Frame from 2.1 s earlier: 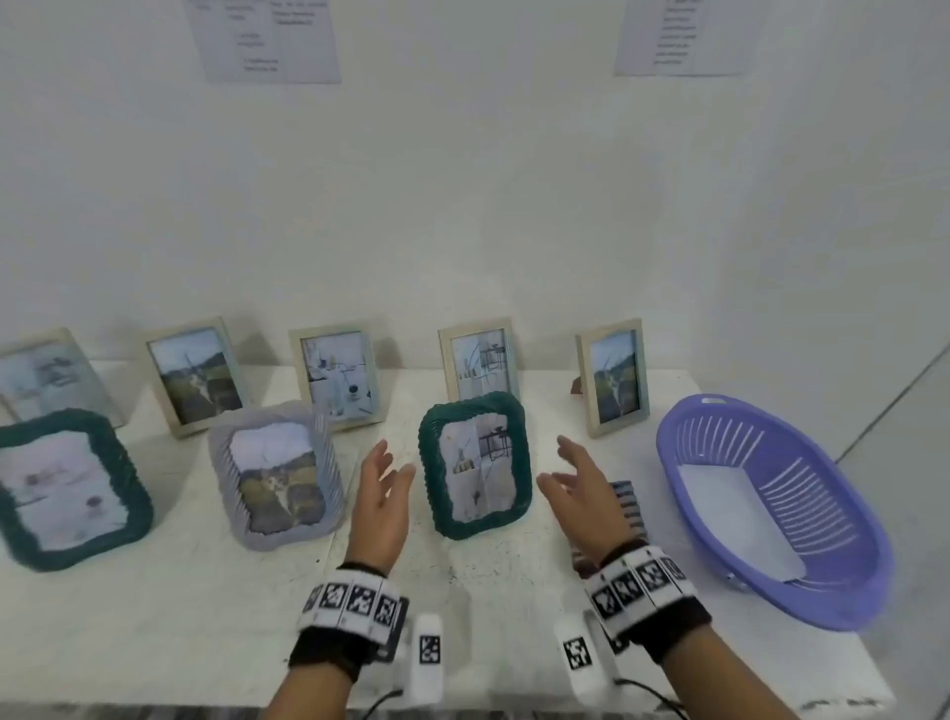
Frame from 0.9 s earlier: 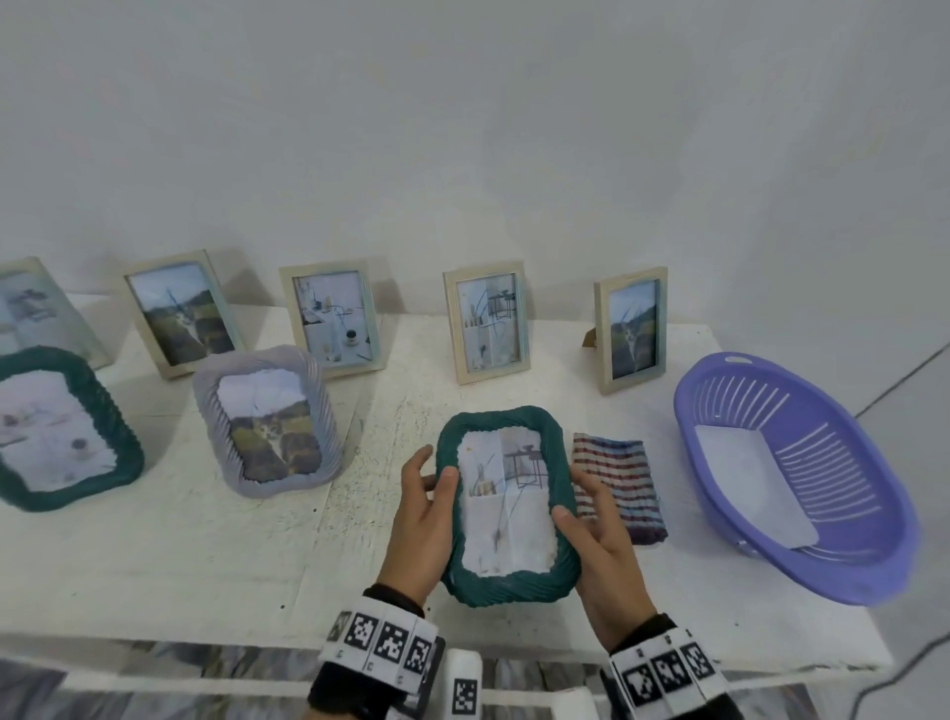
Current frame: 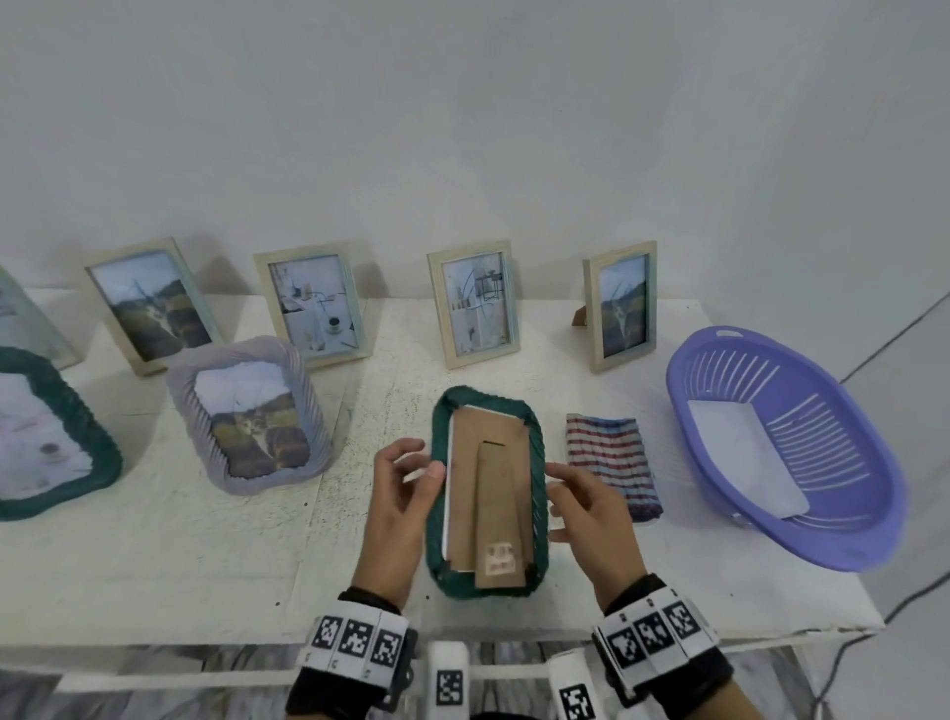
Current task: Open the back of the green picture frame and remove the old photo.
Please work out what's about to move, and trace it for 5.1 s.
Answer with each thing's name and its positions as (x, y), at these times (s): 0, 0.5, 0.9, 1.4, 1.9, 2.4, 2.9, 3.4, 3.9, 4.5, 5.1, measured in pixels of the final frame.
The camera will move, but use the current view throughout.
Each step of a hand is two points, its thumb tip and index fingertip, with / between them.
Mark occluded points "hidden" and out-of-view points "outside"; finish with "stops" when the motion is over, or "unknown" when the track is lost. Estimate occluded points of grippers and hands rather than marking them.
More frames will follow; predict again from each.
green picture frame: (487, 491) (487, 549) stops
brown cardboard frame backing: (488, 494) (486, 551) (488, 555) (486, 555) (485, 555) (486, 555) (485, 558) (488, 562) (483, 564) stops
left hand: (443, 462)/(432, 445) (436, 515)/(424, 509) (429, 520)/(426, 512) (429, 518)/(424, 511) (456, 472)/(426, 483) (452, 502)/(430, 490) (478, 570)/(434, 510) (477, 568)/(436, 508) (455, 613)/(432, 509) (444, 604)/(424, 519) (431, 607)/(439, 558)
right hand: (551, 483)/(540, 466) (547, 515)/(540, 505) (533, 513)/(516, 473) (511, 526)/(515, 478) (494, 552)/(501, 496) (497, 551)/(504, 498) (563, 615)/(525, 617) (560, 617)/(555, 630) (532, 619)/(511, 594) (522, 613)/(512, 599) (458, 613)/(496, 553)

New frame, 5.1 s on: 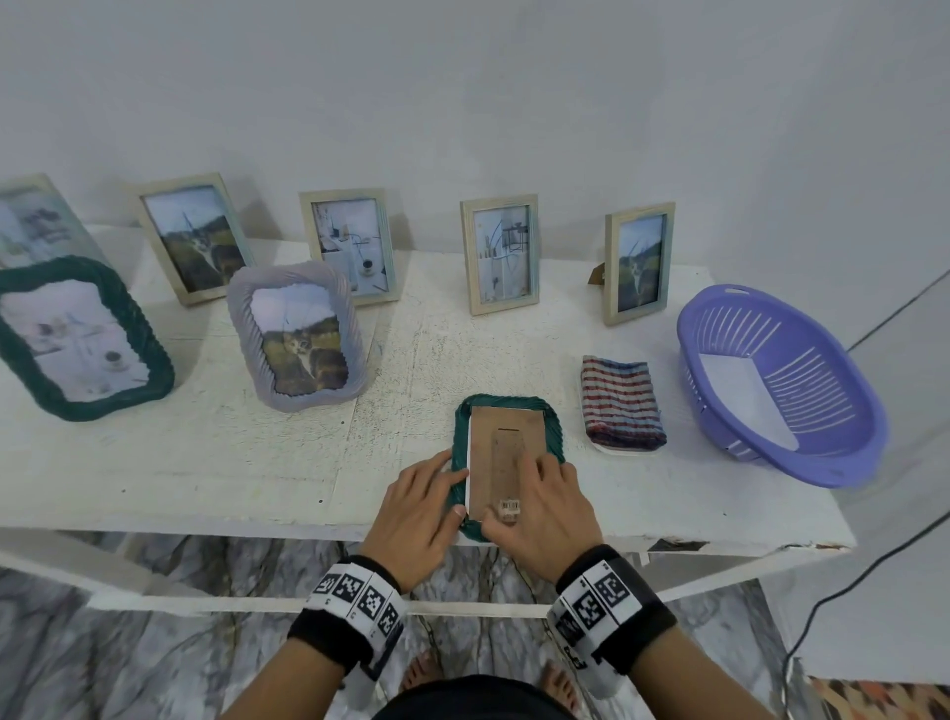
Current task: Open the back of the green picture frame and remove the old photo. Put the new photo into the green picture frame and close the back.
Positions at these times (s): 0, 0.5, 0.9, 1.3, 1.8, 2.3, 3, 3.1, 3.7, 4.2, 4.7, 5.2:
brown cardboard frame backing: (506, 466) (615, 477) (643, 516) (630, 475) (637, 482) stops
photo of a room with shelves: hidden (509, 465) (509, 465) (509, 465) (509, 462) (509, 462) (627, 467) (668, 483) (735, 509) (714, 487) (726, 487) (726, 487)
photo of a desk with a coffee cup: (745, 401) (745, 401) (745, 401) (745, 401) (745, 401) (745, 401) (745, 401) (745, 401) (750, 400) (744, 406) (738, 407) (726, 422)
left hand: (460, 506)/(465, 471) (461, 506)/(465, 471) (462, 507)/(466, 470) (463, 506)/(467, 469) (461, 504)/(466, 468) (451, 500)/(472, 462) (461, 498)/(472, 472) (472, 486)/(478, 459) (720, 428)/(728, 407) (714, 427)/(715, 409) (703, 431)/(709, 399) (696, 435)/(707, 399)
right hand: (485, 510)/(517, 466) (650, 520)/(627, 480) (641, 569)/(641, 535) (618, 514)/(622, 498) (497, 519)/(514, 511) (491, 508)/(504, 493) (685, 492)/(679, 504) (723, 513)/(715, 510) (782, 575)/(772, 553) (762, 512)/(742, 491) (889, 382)/(882, 371) (722, 412)/(705, 357)

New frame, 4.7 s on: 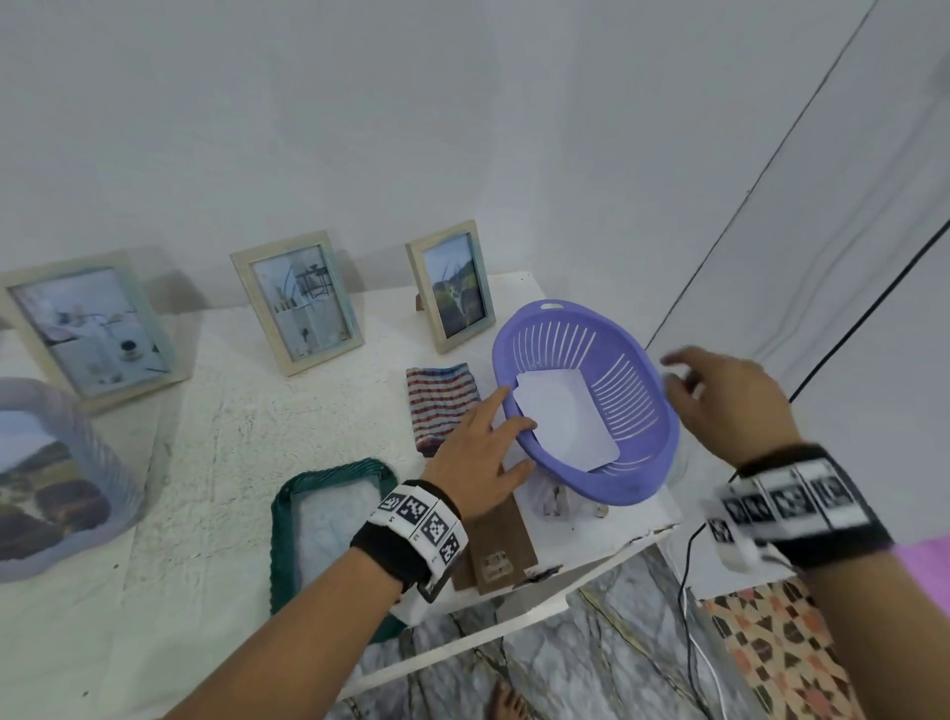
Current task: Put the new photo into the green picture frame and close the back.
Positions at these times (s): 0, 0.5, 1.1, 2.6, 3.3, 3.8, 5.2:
brown cardboard frame backing: (491, 540) (491, 540) (491, 540) (491, 540) (491, 540) (491, 540) (333, 561)
photo of a desk with a coffee cup: (564, 419) (568, 423) (557, 367) (335, 551) (340, 552) (343, 553) hidden
left hand: (532, 459)/(534, 422) (526, 464)/(532, 422) (475, 466)/(477, 437) (287, 559)/(284, 543) (293, 559)/(289, 540) (291, 563)/(288, 543) (276, 591)/(293, 552)
right hand: (668, 380)/(662, 368) (558, 421)/(537, 366) (573, 323)/(552, 316) (374, 525)/(372, 502) (373, 528)/(376, 513) (373, 527)/(375, 509) (310, 567)/(361, 507)

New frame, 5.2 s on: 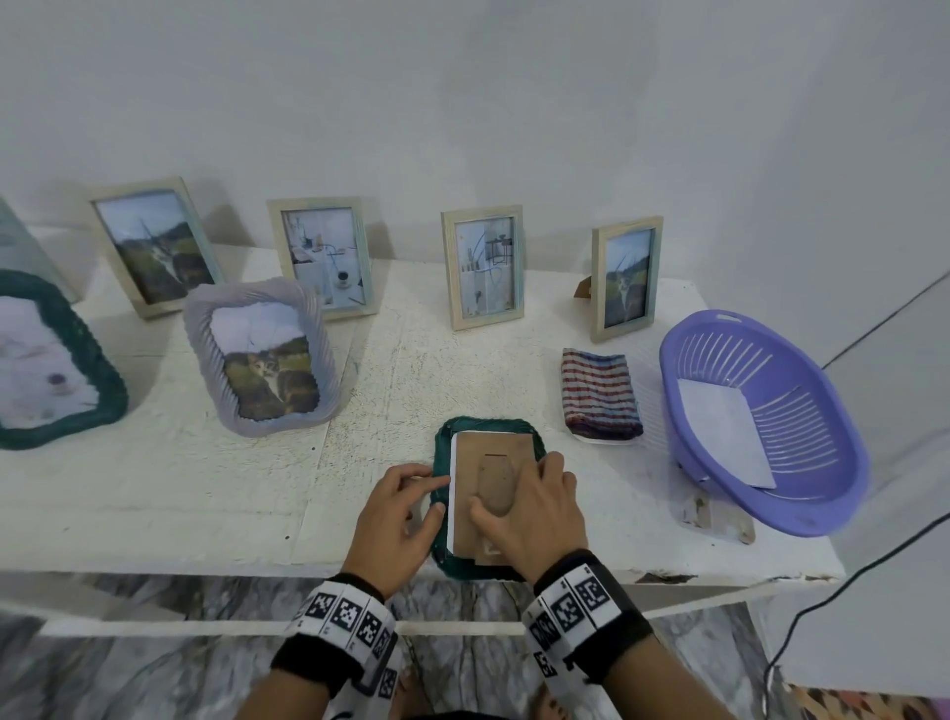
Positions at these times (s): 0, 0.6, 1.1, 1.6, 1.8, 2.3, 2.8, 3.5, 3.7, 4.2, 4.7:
left hand: (439, 507)/(450, 481) (441, 507)/(450, 484) (488, 510)/(495, 483) (483, 516)/(492, 488) (482, 516)/(491, 489) (482, 517)/(492, 491) (479, 515)/(491, 488) (469, 466)/(460, 443) (465, 450)/(448, 429) (464, 448)/(454, 430) (488, 536)/(478, 481)
right hand: (470, 496)/(514, 459) (460, 503)/(513, 466) (576, 408)/(598, 388) (542, 430)/(536, 431) (539, 440)/(535, 449) (543, 452)/(532, 431) (528, 454)/(520, 424) (503, 496)/(504, 451) (503, 495)/(505, 451) (503, 498)/(506, 453) (546, 548)/(546, 550)

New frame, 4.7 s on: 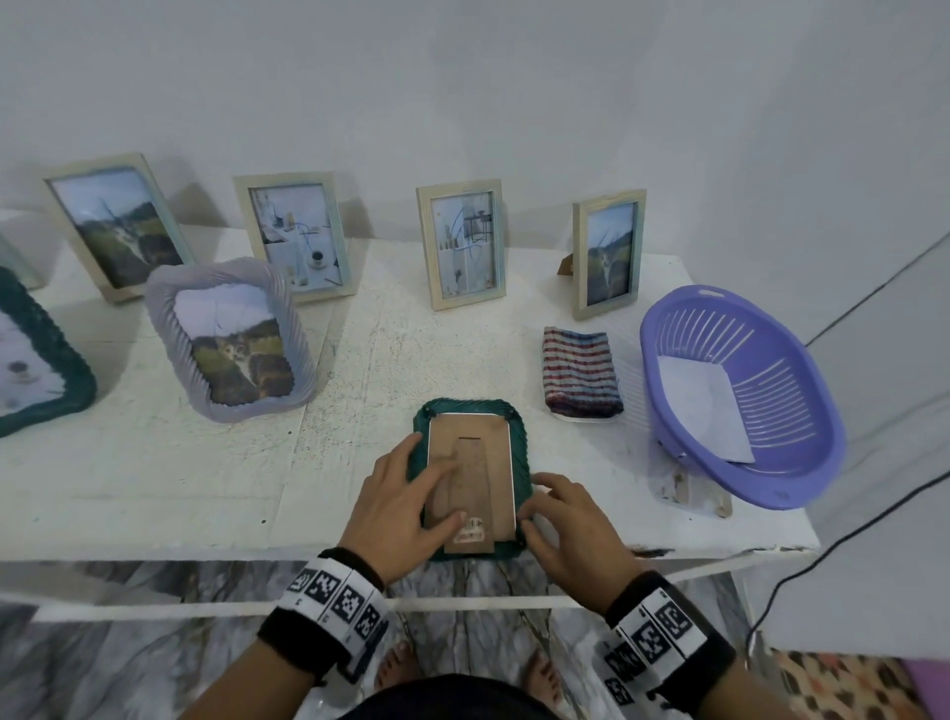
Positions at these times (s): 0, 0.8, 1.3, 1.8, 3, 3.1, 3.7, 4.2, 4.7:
left hand: (464, 517)/(457, 462) (464, 518)/(457, 464) (463, 516)/(456, 462) (462, 519)/(457, 463) (413, 560)/(428, 531) (408, 560)/(424, 533) (431, 547)/(419, 539) (421, 543)/(416, 541) (424, 536)/(418, 534)
right hand: (524, 527)/(524, 529) (517, 542)/(524, 538) (519, 540)/(518, 533) (517, 543)/(518, 546) (493, 569)/(489, 530) stops

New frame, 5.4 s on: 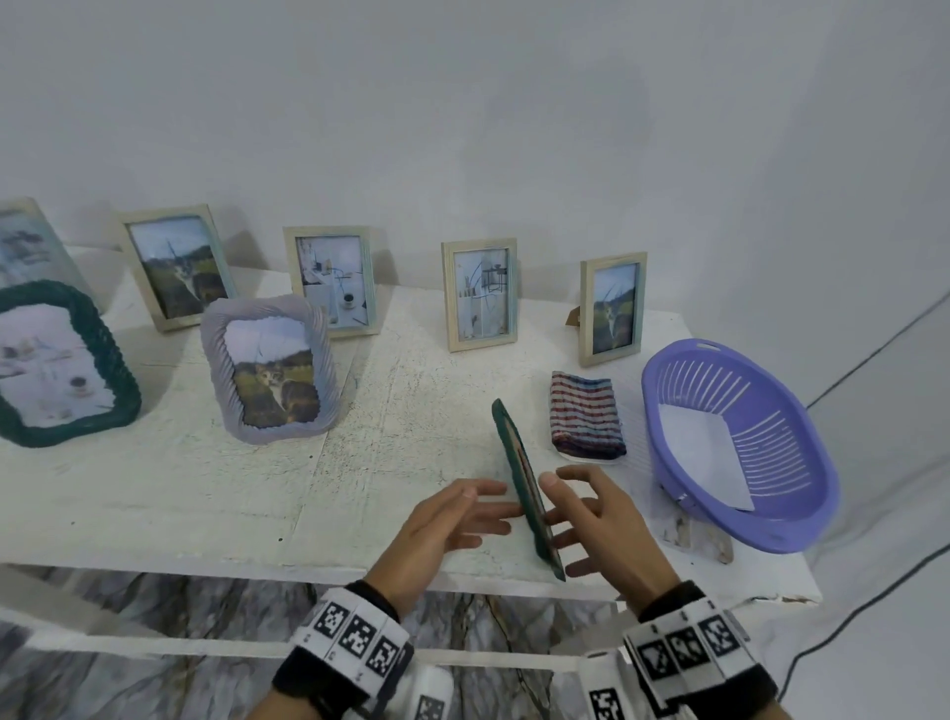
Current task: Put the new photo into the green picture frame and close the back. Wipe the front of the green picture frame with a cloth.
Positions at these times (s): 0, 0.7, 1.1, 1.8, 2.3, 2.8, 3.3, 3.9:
green picture frame: (527, 488) (518, 487) (464, 475) (456, 453) (447, 460) (463, 461) (455, 460) (454, 452)
photo of a desk with a coffee cup: hidden (517, 482) (464, 469) (456, 448) (447, 457) (457, 459) (447, 461) (453, 444)
striped cloth: (586, 416) (586, 416) (586, 416) (581, 404) (552, 405) (460, 435) (448, 442) (455, 471)
left hand: (470, 481)/(501, 487) (449, 468)/(450, 449) (413, 432)/(417, 403) (401, 397)/(412, 397) (393, 416)/(391, 380) (415, 413)/(417, 377) (406, 408)/(409, 373) (403, 401)/(405, 366)
right hand: (547, 474)/(552, 471) (566, 497)/(548, 492) (549, 427)/(549, 426) (561, 393)/(573, 393) (550, 399)/(544, 367) (466, 476)/(458, 446) (463, 488)/(448, 444) (475, 520)/(452, 477)

